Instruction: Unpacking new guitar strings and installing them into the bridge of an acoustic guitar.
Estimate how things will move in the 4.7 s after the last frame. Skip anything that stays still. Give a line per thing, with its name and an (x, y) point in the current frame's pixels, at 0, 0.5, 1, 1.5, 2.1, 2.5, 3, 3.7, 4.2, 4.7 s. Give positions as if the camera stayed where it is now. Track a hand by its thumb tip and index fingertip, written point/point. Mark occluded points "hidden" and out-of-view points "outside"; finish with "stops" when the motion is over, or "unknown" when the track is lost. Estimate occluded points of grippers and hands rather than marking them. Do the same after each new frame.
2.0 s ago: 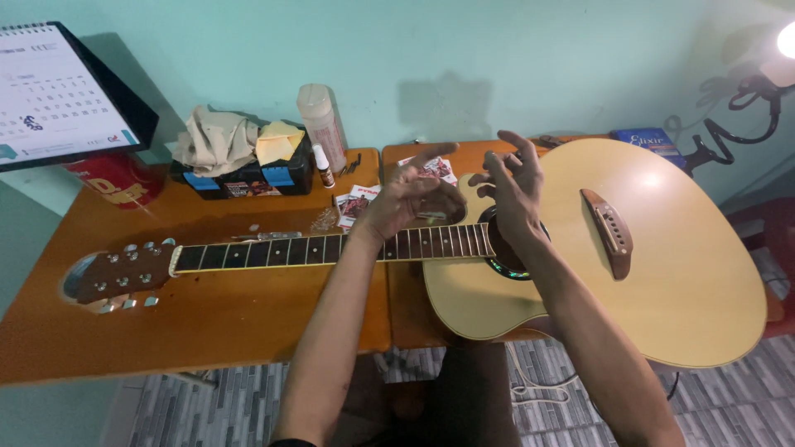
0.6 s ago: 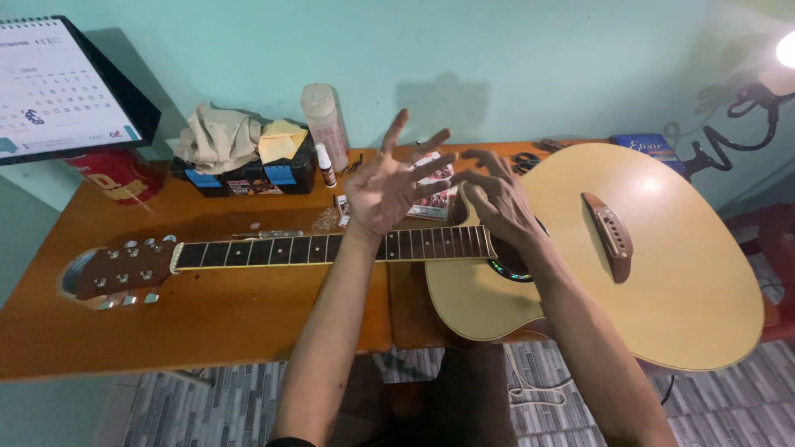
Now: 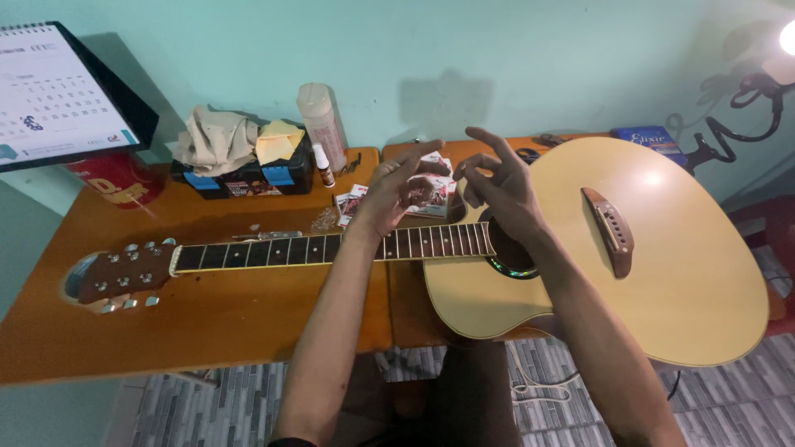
left hand: (418, 155)/(436, 141) (408, 152)/(419, 143) (422, 163)/(430, 148) (434, 164)/(439, 156) (435, 166)/(443, 155) (440, 173)/(447, 162) (437, 165)/(441, 167) (438, 166)/(444, 173) (444, 167)/(444, 170) (445, 169)/(444, 175)
right hand: (468, 173)/(470, 129) (449, 190)/(444, 187) (468, 165)/(464, 161) (474, 160)/(469, 150) (456, 172)/(455, 161) (462, 172)/(458, 166) (466, 179)/(458, 176) (460, 177)/(456, 175) stops

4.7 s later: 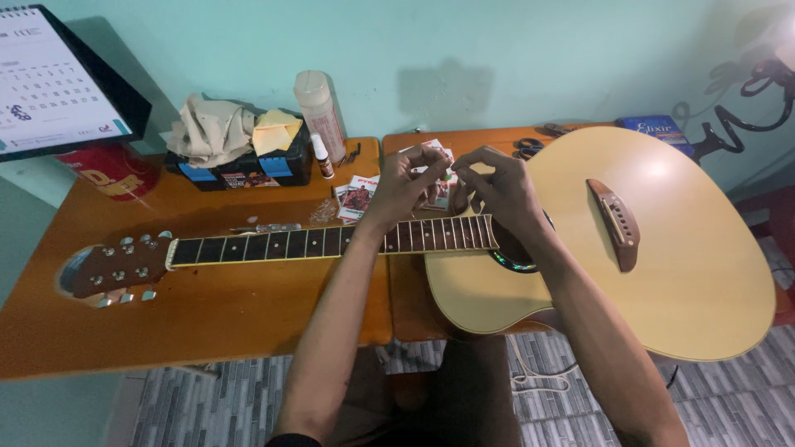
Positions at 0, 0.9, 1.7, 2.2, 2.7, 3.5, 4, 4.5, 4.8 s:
left hand: (448, 160)/(446, 166) (459, 180)/(453, 155) (455, 169)/(450, 157) (450, 166)/(450, 156) (450, 170)/(450, 161) (439, 156)/(439, 157) (431, 150)/(432, 152) (441, 160)/(450, 155) (446, 165)/(451, 159)
right hand: (458, 170)/(455, 167) (461, 171)/(459, 162) (450, 185)/(453, 157) (456, 176)/(459, 155) (452, 173)/(457, 159) (485, 146)/(479, 130) (460, 169)/(464, 146) (464, 171)/(456, 159) (461, 173)/(447, 169)

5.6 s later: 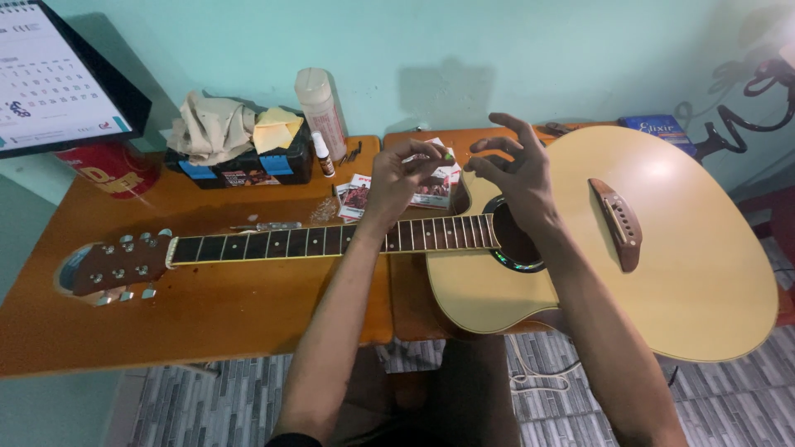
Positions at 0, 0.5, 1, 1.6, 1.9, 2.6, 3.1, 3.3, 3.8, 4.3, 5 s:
left hand: (443, 161)/(443, 156) (430, 144)/(426, 152) (447, 166)/(450, 165) (401, 141)/(440, 142) (399, 138)/(438, 137) (419, 153)/(442, 149) (440, 166)/(451, 165) (439, 166)/(449, 163) (442, 170)/(451, 168) (438, 157)/(446, 164) (441, 155)/(446, 172)
right hand: (473, 164)/(493, 117) (470, 159)/(476, 133) (465, 172)/(474, 123) (459, 180)/(456, 155) (460, 194)/(470, 117) (472, 167)/(476, 120) (480, 166)/(461, 170) (483, 163)/(471, 177) (489, 170)/(470, 163) (467, 167)/(458, 147) (464, 171)/(455, 169)

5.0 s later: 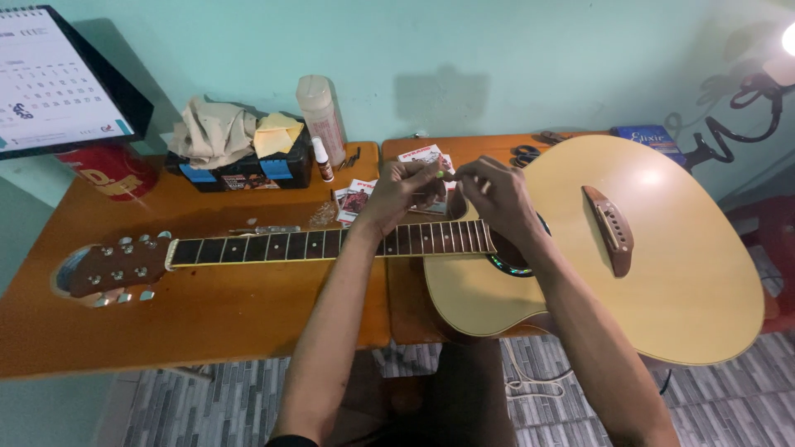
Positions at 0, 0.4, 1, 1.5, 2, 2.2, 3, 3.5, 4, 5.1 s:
thin metal guitar string with green tag: (445, 176) (453, 172) (449, 169) (447, 174) (449, 170) (448, 167) (447, 169) (427, 178) (437, 179) (421, 172)
left hand: (441, 160)/(446, 177) (430, 154)/(445, 164) (404, 150)/(432, 131) (413, 159)/(441, 131) (409, 155)/(435, 136) (399, 144)/(416, 123) (396, 131)/(419, 118) (381, 137)/(427, 114) (385, 140)/(430, 122) (342, 140)/(384, 132)
right hand: (464, 176)/(455, 175) (487, 157)/(470, 154) (481, 161)/(475, 149) (468, 183)/(463, 143) (539, 154)/(528, 126) (541, 148)/(538, 106) (483, 165)/(479, 139) (429, 214)/(450, 137) (457, 176)/(456, 150) (463, 168)/(455, 166)

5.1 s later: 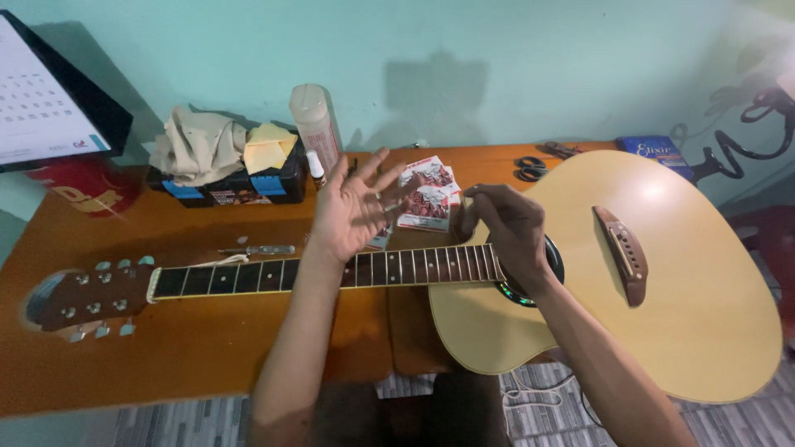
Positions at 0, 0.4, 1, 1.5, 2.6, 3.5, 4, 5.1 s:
thin metal guitar string with green tag: (425, 199) (440, 192) (464, 179) (456, 195) (367, 158) (334, 162) (343, 198) (250, 210)
left hand: (338, 162)/(384, 152) (340, 146)/(358, 136) (333, 158)/(353, 156) (456, 219)/(460, 198) (195, 133)/(212, 135) (139, 161)/(146, 156) (308, 203)/(322, 189) (246, 208)/(252, 207)
right hand: (471, 198)/(462, 195) (520, 173)/(507, 171) (532, 167)/(522, 163) (464, 204)/(459, 198) (540, 171)/(524, 177) (517, 180)/(509, 175) (366, 220)/(368, 216) (325, 215)/(332, 199)

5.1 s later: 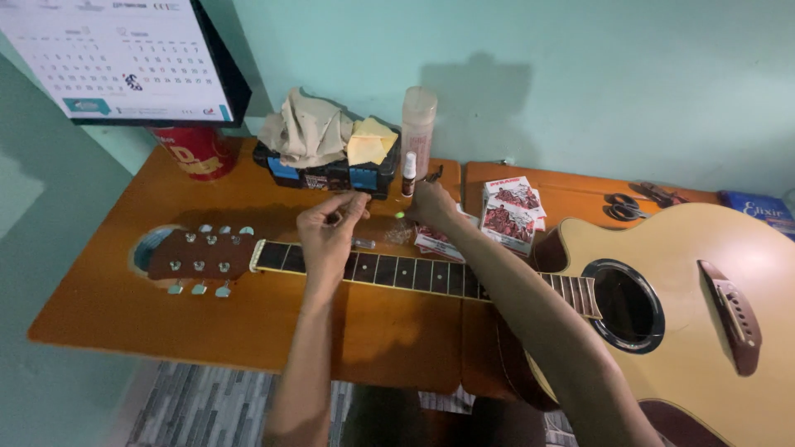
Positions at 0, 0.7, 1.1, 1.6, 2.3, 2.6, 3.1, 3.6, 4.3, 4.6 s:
thin metal guitar string with green tag: (366, 201) (471, 192) (791, 275) (778, 293) (746, 282) (735, 276) (723, 280) (738, 283) stops
small black bridge pin: (437, 176) (616, 243) outside outside (766, 284) (750, 297) (744, 297) (744, 295) (737, 293) (734, 296)
left hand: (364, 198)/(368, 198) (468, 182)/(466, 180) outside (790, 295)/(787, 291) (767, 284)/(761, 282) (746, 279)/(737, 283) (731, 280)/(729, 285) (755, 288)/(752, 286) (754, 291)/(752, 290) (758, 292)/(760, 292)
right hand: (402, 214)/(410, 200) (712, 232)/(699, 228) outside (787, 307)/(791, 290) (759, 300)/(759, 287) (752, 303)/(750, 294) (744, 310)/(747, 298) (744, 304)/(748, 284) (741, 301)/(739, 292) (743, 303)/(742, 298)

